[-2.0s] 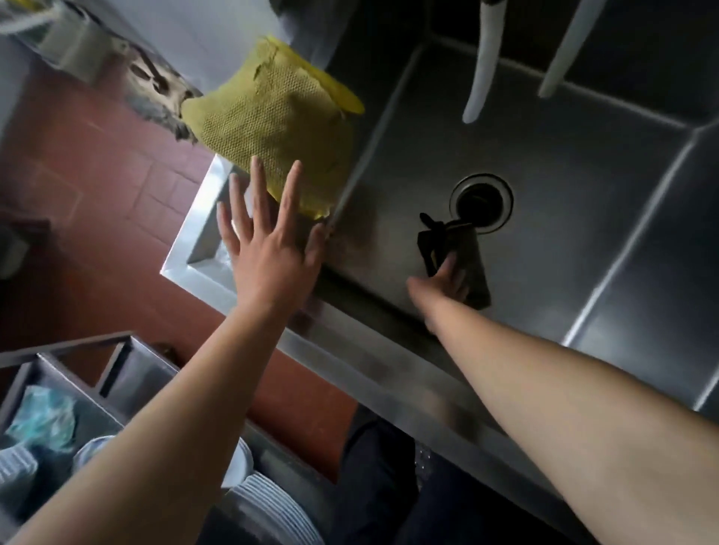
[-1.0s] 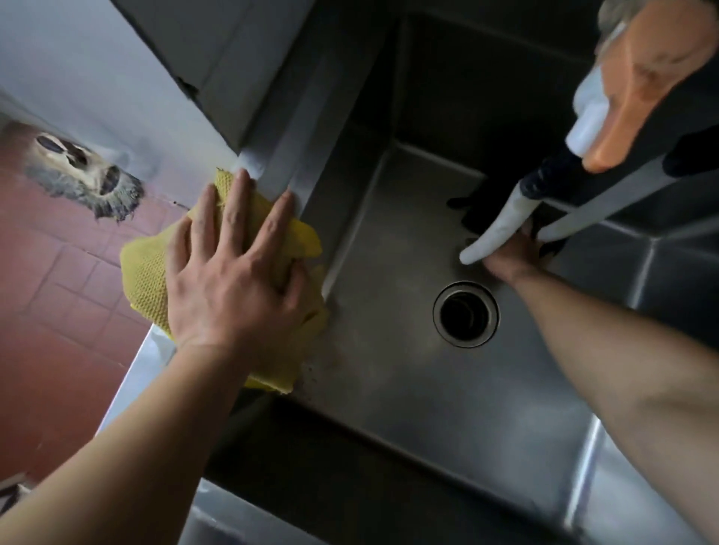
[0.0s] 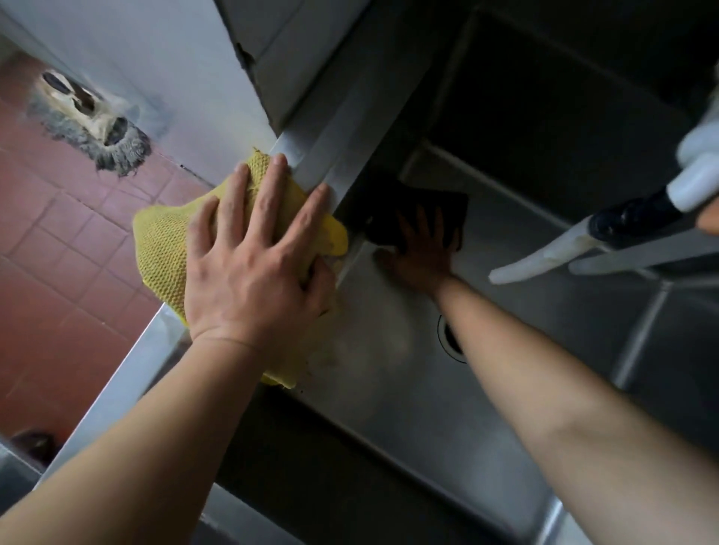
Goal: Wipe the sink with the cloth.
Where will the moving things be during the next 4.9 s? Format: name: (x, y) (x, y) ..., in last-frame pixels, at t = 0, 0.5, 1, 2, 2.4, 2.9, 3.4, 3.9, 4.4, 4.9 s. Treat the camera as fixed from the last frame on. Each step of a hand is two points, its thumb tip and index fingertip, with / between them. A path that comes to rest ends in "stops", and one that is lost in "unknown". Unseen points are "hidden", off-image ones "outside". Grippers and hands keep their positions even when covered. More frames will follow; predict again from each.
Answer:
dark grey cloth: (416, 219) (332, 359) (402, 434) (352, 396) (346, 387) (328, 375) (521, 531) outside outside (566, 247)
left hand: (324, 257)/(320, 184) (324, 261)/(318, 185) (313, 318)/(274, 212) (242, 492)/(174, 447) (239, 497)/(176, 452) (237, 496)/(177, 452) (233, 498)/(170, 452) (553, 544)/(556, 500) outside/(531, 506) (552, 272)/(550, 229)
right hand: (381, 250)/(400, 209) (331, 415)/(310, 393) (402, 460)/(376, 429) (351, 440)/(321, 393) (337, 422)/(315, 388) (316, 414)/(292, 376) outside/(473, 506) outside (647, 495)/(621, 448) (580, 420)/(575, 374)

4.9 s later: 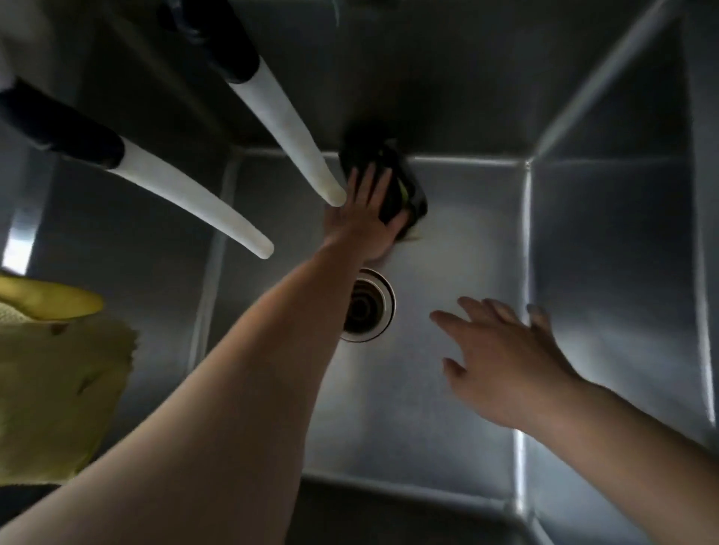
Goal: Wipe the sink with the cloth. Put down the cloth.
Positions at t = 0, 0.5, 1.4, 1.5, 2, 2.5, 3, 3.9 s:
dark grey cloth: (384, 180) (261, 218) (273, 352) (272, 356) hidden hidden hidden hidden
left hand: (403, 209)/(384, 169) (295, 246)/(260, 207) (273, 339)/(261, 344) (270, 347)/(268, 343) unknown
right hand: (436, 351)/(427, 304) (423, 395)/(417, 350) (455, 507)/(453, 445) (482, 537)/(481, 474) unknown

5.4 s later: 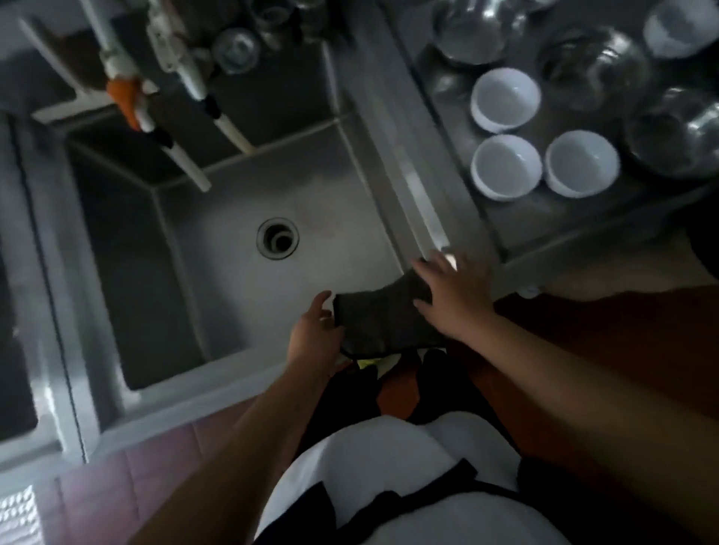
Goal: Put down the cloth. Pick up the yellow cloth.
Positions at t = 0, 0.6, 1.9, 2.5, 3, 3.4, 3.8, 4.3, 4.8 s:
dark grey cloth: (388, 320) (402, 304) stops
left hand: (341, 327)/(332, 291) (271, 393)/(244, 365) outside outside outside outside outside outside outside
right hand: (415, 301)/(415, 264) (326, 330)/(312, 288) outside outside outside outside outside outside outside

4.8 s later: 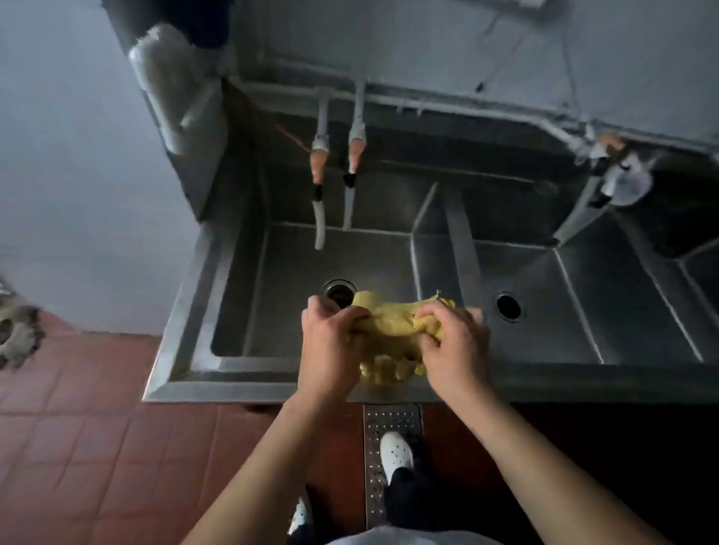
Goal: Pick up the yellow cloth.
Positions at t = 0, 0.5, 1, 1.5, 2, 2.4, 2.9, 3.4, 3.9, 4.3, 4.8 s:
yellow mesh cloth: (393, 335) (674, 405) outside outside outside outside outside outside outside outside outside
left hand: (355, 338)/(367, 314) (672, 377)/(708, 368) outside outside outside outside outside outside outside outside outside
right hand: (423, 338)/(411, 320) outside outside outside outside outside outside outside outside outside outside

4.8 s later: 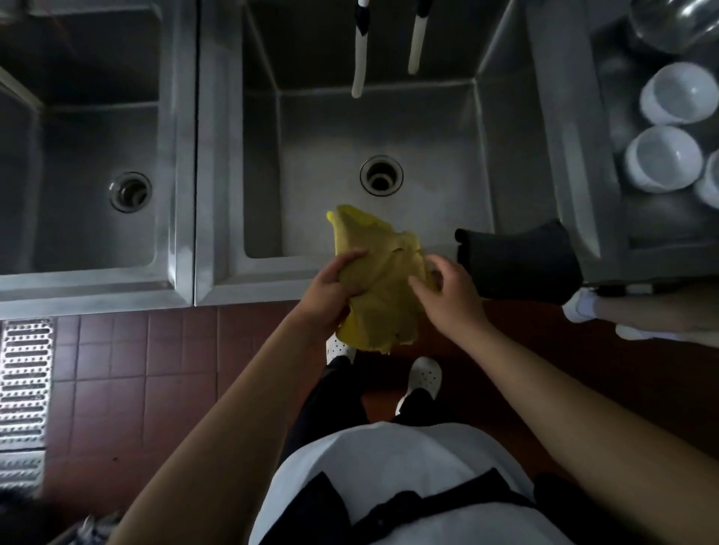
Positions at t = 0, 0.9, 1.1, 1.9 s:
yellow mesh cloth: (379, 279) (396, 314) (399, 316) (385, 281)
left hand: (367, 287)/(369, 252) (382, 317)/(369, 280) (380, 312)/(363, 288) (377, 292)/(371, 248)
right hand: (409, 273)/(421, 258) (408, 307)/(402, 303) (420, 300)/(416, 291) (410, 281)/(403, 257)

